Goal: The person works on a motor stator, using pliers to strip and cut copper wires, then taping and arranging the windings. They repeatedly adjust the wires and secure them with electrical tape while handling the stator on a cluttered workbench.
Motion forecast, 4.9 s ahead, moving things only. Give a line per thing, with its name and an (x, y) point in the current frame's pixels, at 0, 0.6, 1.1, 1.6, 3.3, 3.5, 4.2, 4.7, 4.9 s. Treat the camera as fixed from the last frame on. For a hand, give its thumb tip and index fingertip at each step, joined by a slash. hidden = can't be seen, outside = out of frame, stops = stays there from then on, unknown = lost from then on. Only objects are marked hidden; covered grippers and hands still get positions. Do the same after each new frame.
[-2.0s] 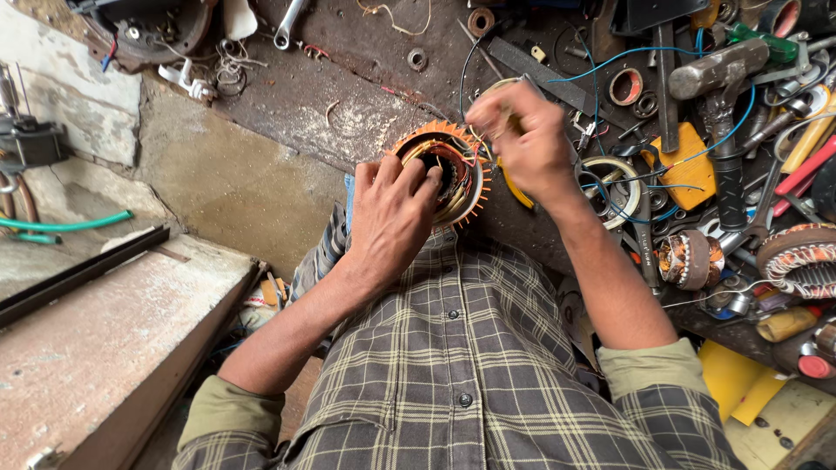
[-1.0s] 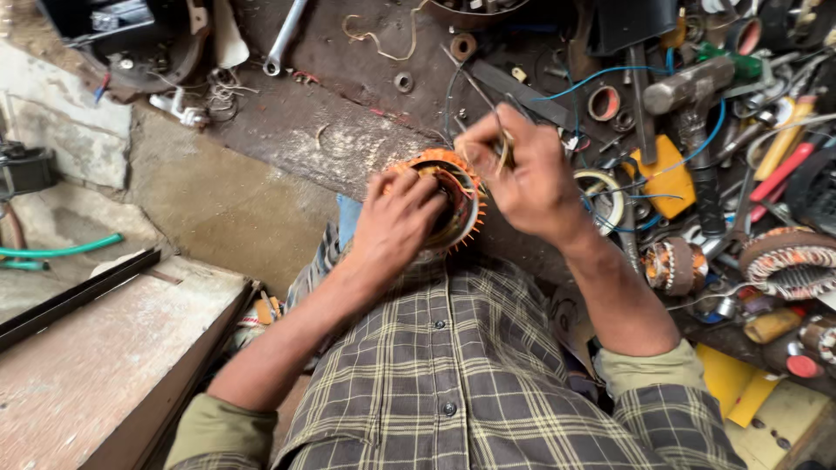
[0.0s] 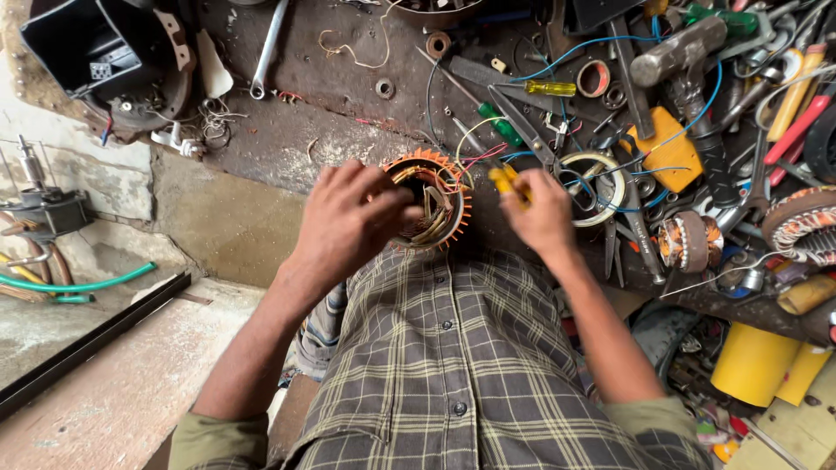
yellow-handled pliers: (503, 178) (590, 227) (544, 214) (505, 201) (548, 201) (523, 200) (518, 191) (551, 158) (539, 155)
piece of beige binding string: (431, 202) (410, 152) (397, 114) (424, 127) hidden (328, 39) stops
left hand: (417, 215)/(406, 195) (439, 133)/(443, 146) (420, 80)/(415, 106) (448, 103)/(444, 125) (372, 60)/(374, 35) (403, 157)/(417, 126) (420, 173)/(414, 156) (389, 153)/(395, 131) (442, 184)/(448, 167)
right hand: (514, 188)/(520, 181) (567, 247)/(585, 234) (533, 237)/(566, 233) (507, 215)/(543, 229) (548, 229)/(577, 222) (538, 229)/(573, 224) (535, 195)/(549, 208) (547, 176)/(557, 178) (530, 178)/(548, 175)

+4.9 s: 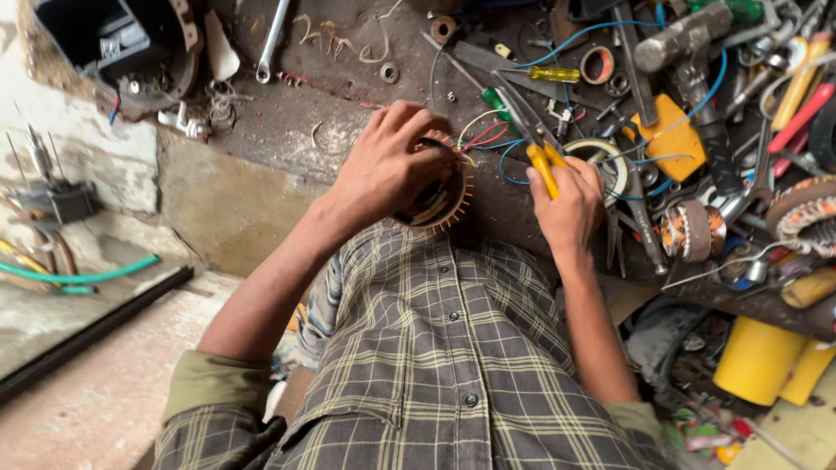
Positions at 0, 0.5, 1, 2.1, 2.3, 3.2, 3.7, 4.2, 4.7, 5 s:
yellow-handled pliers: (538, 150) (511, 139) hidden (475, 136) stops
short tan insulating sleeve: hidden hidden hidden hidden (415, 159) (417, 121) (397, 105) (395, 120) (391, 111) (381, 108)
left hand: (441, 177)/(448, 160) (443, 162)/(447, 150) (398, 152)/(397, 136) (417, 168)/(408, 148) (408, 166)/(404, 150) (411, 128)/(411, 107) (395, 109)/(404, 106) (375, 106)/(389, 100) (406, 123)/(404, 123) (397, 110)/(388, 137)
right hand: (530, 174)/(547, 170) (456, 175)/(466, 149) (438, 113)/(451, 108) (414, 153)/(416, 141) (414, 154)/(421, 144) (420, 132)/(424, 114) (415, 127)/(423, 121) (404, 133)/(420, 133) (407, 129)/(424, 133) (417, 135)/(416, 135)

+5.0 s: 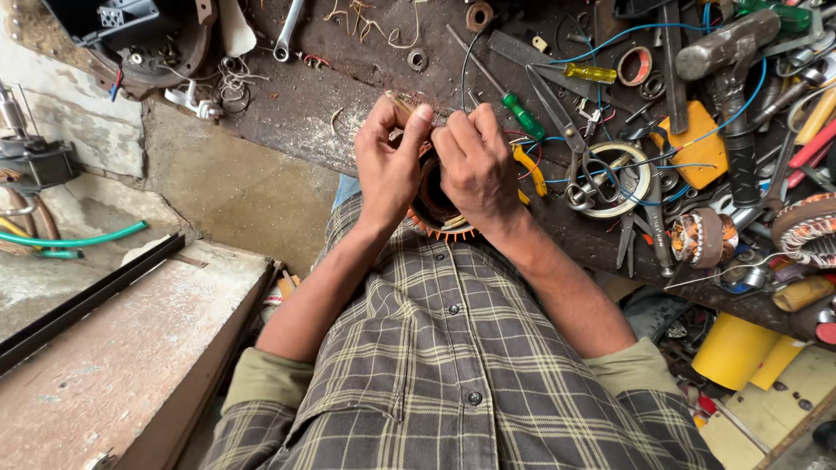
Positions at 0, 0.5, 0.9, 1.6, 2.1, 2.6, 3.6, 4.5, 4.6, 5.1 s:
short tan insulating sleeve: (404, 104) (389, 92) (372, 104) (389, 115) (348, 94) (280, 60) stops
red lead wire: hidden hidden hidden hidden hidden hidden (568, 227) (413, 197) (405, 198) (342, 178)
left hand: (423, 109)/(410, 136) (410, 104)/(422, 111) (392, 103)/(408, 104) (409, 116)/(409, 125) (312, 22)/outside (414, 141)/(405, 126) (427, 190)/(427, 218) (393, 175)/(400, 179) (374, 152)/(383, 156) (375, 124)/(375, 109)
right hand: (442, 138)/(441, 139) (434, 135)/(444, 139) (434, 135)/(439, 139) (439, 135)/(438, 135) (436, 133)/(443, 128) (449, 159)/(452, 139) (450, 210)/(445, 196) (450, 183)/(455, 166) (453, 164)/(457, 143) (439, 168)/(442, 154)

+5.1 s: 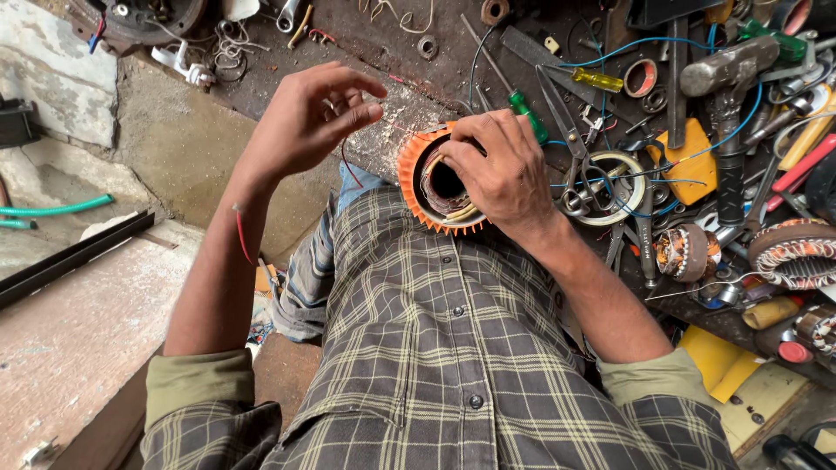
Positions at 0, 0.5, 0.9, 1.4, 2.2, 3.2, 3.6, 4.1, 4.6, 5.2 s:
orange finned motor stator: (448, 178) (456, 168) (456, 163) (448, 169) (452, 176) (446, 165) (441, 160) (446, 161) (448, 163) (461, 174)
long tan insulating sleeve: hidden (468, 189) (468, 207) (459, 212) (462, 209) (493, 233) (506, 240) (487, 241) (496, 240) (467, 266)
pale yellow lead wire: hidden (559, 143) (561, 112) (576, 160) (573, 176) (567, 183) (563, 171) (534, 200) (538, 185) (533, 224)
left hand: (384, 107)/(384, 90) (449, 206)/(456, 180) (446, 213)/(454, 193) (455, 221)/(455, 205) (453, 209)/(451, 198) (445, 217)/(441, 197) (486, 253)/(510, 220) (458, 234)/(486, 223) (465, 245)/(496, 222) (453, 271)/(469, 256)
right hand: (444, 160)/(450, 146) (478, 198)/(486, 178) (491, 222)/(492, 207) (470, 226)/(475, 209) (519, 214)/(520, 203) (518, 249)/(522, 236) (508, 247)/(515, 237) (496, 248)/(499, 238) (498, 248)/(505, 240) (477, 277)/(484, 272)

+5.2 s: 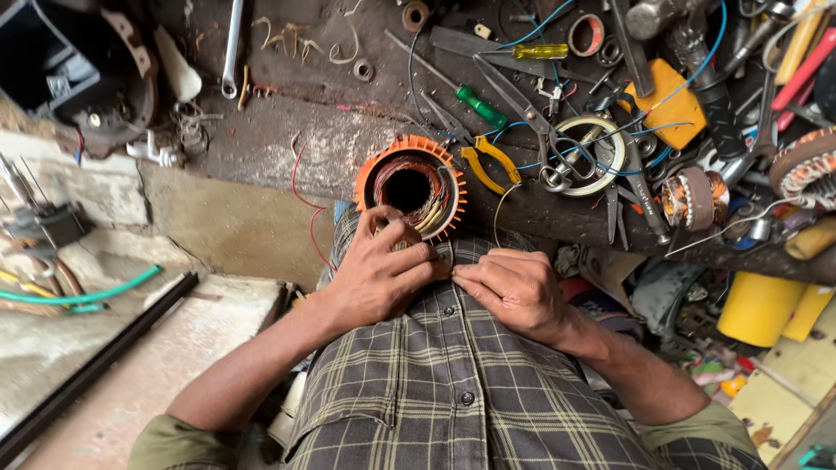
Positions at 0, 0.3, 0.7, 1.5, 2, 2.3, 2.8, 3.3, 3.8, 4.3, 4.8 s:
orange finned motor stator: (410, 188) (422, 190) (425, 186) (420, 187) (423, 188) (423, 188) (423, 188) (418, 175) (419, 173) (416, 172) (401, 180)
long tan insulating sleeve: (448, 272) (446, 271) (440, 271) (440, 254) (389, 210) (357, 183) (302, 135) (268, 123) stops
red lead wire: (304, 200) (304, 200) (304, 200) (304, 200) (304, 200) (315, 172) (301, 206) stops
pale yellow lead wire: (498, 215) (505, 219) (503, 219) (454, 255) (499, 212) (527, 199) (524, 188) (517, 191) (513, 188) (513, 194) (504, 187)
left hand: (433, 280)/(443, 262) (436, 275)/(438, 263) (421, 272)/(434, 254) (440, 261)/(436, 247) (406, 244)/(401, 229) (332, 201)/(338, 196) (334, 181)/(334, 174) (400, 218)/(383, 208) (396, 213)/(399, 201) (410, 217)/(405, 205) (421, 231)/(402, 201)
right hand: (460, 279)/(465, 273) (463, 286)/(463, 277) (467, 281)/(471, 272) (454, 262)/(458, 253) (489, 256)/(494, 250) (536, 231)/(540, 226) (540, 209)/(544, 202) (535, 205)/(539, 198) (532, 204)/(534, 198) (529, 203)/(532, 198) (511, 212)/(517, 203)

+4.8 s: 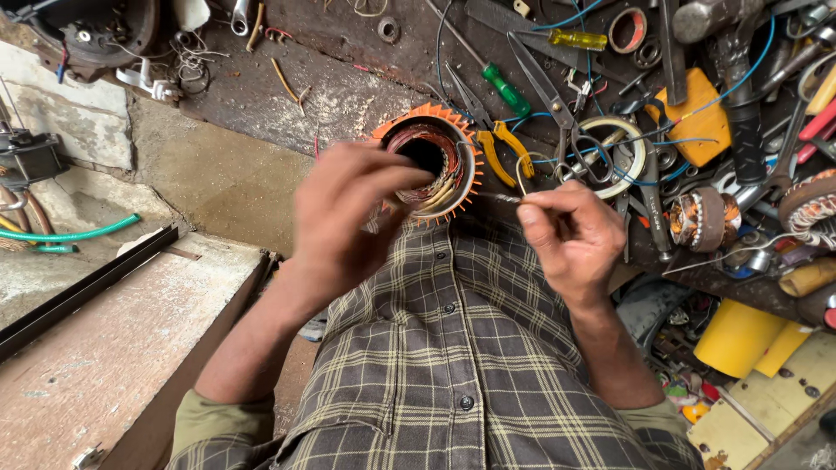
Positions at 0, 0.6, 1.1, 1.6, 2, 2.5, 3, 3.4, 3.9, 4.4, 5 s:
pale yellow lead wire: (520, 179) (486, 164) (479, 159) (553, 157) (529, 146) (550, 147) (561, 147) (533, 157) (515, 133) (506, 154) (480, 170)
left hand: (430, 215)/(413, 181) (447, 221)/(456, 205) (445, 210)/(440, 201) (448, 209)/(440, 201) (439, 241)/(438, 233) (431, 226)/(423, 221) (408, 239)/(400, 235) (392, 216)/(387, 215) (392, 210)/(392, 213) (394, 231)/(387, 232) (429, 174)/(427, 187)
right hand: (523, 205)/(531, 198) (490, 216)/(496, 199) (473, 232)/(471, 219) (485, 204)/(485, 198) (476, 211)/(479, 204) (467, 210)/(467, 202) (466, 210)/(463, 200) (466, 222)/(461, 212) (444, 205)/(442, 197) (451, 231)/(450, 223) (439, 245)/(433, 232)

